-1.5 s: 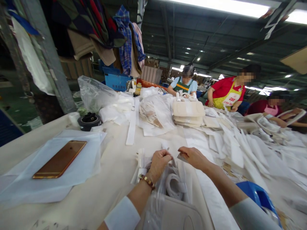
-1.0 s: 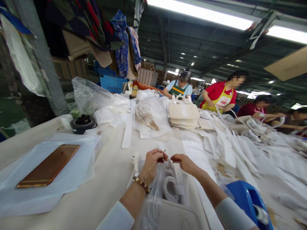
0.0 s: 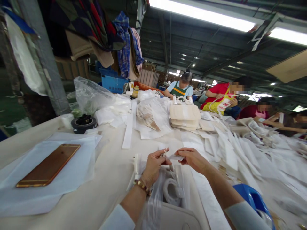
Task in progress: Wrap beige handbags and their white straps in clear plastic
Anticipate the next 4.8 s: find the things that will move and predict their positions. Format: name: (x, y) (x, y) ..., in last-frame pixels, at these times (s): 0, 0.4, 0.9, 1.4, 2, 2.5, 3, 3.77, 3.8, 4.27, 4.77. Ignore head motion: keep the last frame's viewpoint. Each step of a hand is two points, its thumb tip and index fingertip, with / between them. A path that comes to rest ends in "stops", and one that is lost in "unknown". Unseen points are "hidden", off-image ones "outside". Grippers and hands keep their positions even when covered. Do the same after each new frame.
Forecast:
small brown card tag: (176, 157) (174, 155) (168, 153) (166, 156) (171, 158) (173, 157) (191, 153) hidden hidden hidden hidden
left hand: (169, 157)/(169, 150) (173, 158)/(170, 149) (167, 152)/(166, 147) (167, 155)/(168, 156) (169, 158)/(170, 160) (167, 155)/(167, 155) (170, 162)/(173, 164) (173, 148)/(178, 147) (176, 148)/(182, 148) (208, 182)/(209, 176) (183, 160)/(188, 162)
right hand: (179, 152)/(176, 154) (176, 153)/(173, 156) (171, 156)/(173, 154) (166, 159)/(169, 159) (181, 154)/(185, 156) (172, 162)/(172, 161) (181, 158)/(182, 157) (166, 213)/(155, 189) (167, 218)/(151, 193) outside outside

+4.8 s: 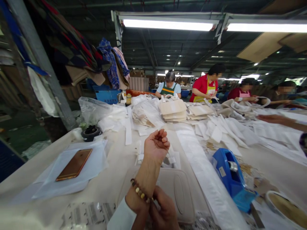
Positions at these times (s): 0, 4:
left hand: (160, 131)/(162, 132) (140, 146)/(141, 141)
right hand: (149, 203)/(142, 195) (221, 158)/(221, 147)

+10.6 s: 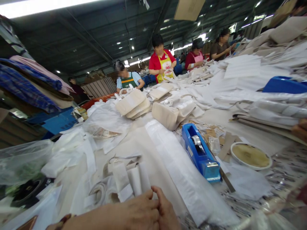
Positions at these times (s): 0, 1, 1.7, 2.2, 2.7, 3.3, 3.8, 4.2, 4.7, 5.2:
beige handbag with wrapped straps: (122, 195) (119, 208) outside outside outside outside (119, 227) (120, 224) (119, 222) (85, 213)
right hand: (148, 212)/(146, 194) (148, 199)/(142, 197) unknown

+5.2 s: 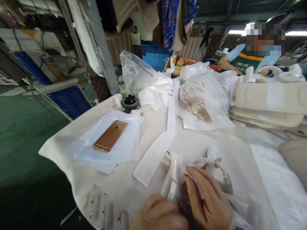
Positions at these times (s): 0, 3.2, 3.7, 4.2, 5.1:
beige handbag with wrapped straps: (185, 204) hidden (163, 206) (159, 201) (164, 207)

